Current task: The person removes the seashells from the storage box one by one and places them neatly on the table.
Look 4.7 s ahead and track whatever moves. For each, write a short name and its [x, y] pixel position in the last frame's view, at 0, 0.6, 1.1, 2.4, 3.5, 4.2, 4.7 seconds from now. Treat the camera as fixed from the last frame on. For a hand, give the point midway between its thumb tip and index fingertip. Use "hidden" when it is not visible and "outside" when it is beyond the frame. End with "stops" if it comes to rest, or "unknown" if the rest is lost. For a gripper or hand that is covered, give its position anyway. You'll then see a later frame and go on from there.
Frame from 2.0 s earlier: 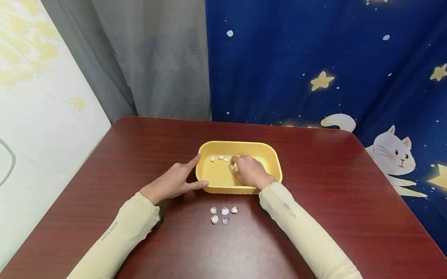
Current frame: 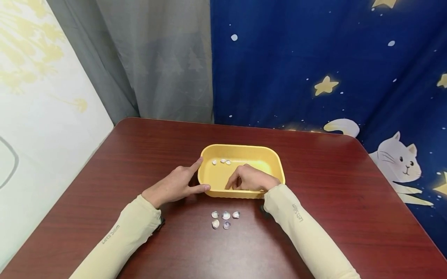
white seashell: [234, 186] [233, 187] [234, 182] [240, 203] [239, 225] stops
right hand: [228, 191] [229, 188] [230, 180] [234, 203] [237, 222] [233, 218] [230, 191]

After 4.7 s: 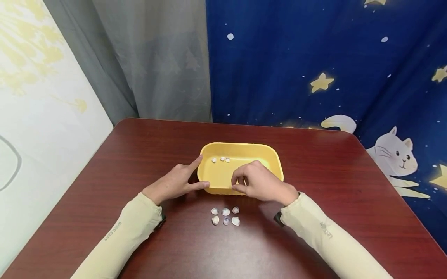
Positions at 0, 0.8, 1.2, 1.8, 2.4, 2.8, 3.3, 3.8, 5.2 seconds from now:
cream-white seashell: [227, 160] [227, 160] [227, 160] [227, 161] [228, 166] [223, 185] [219, 214] [215, 230] [216, 231]
right hand: [229, 189] [223, 161] [222, 161] [228, 163] [225, 168] [220, 186] [215, 215] [212, 231] [215, 181]

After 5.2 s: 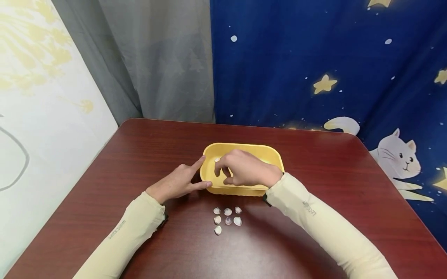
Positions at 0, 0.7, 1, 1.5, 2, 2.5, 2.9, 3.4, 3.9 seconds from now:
small white seashell: [217, 160] [217, 160] hidden hidden hidden [225, 165] [225, 173] [226, 193] [229, 221]
right hand: [217, 181] [214, 162] [211, 159] [214, 162] [216, 162] [220, 167] [221, 176] [221, 197] [225, 225]

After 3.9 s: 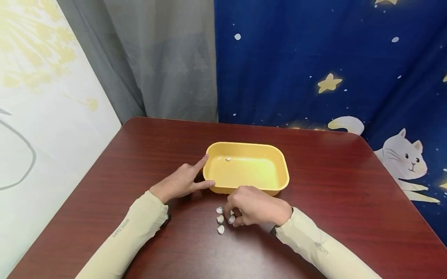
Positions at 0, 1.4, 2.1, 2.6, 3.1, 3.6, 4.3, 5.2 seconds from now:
small white seashell: [232, 219] [233, 232] stops
small pinkish-white seashell: [228, 158] [228, 158] [228, 158] [228, 158] [229, 159] [230, 160] [234, 160] [241, 186]
right hand: [229, 224] [228, 200] [228, 162] [225, 160] [226, 162] [225, 162] [228, 162] [236, 190]

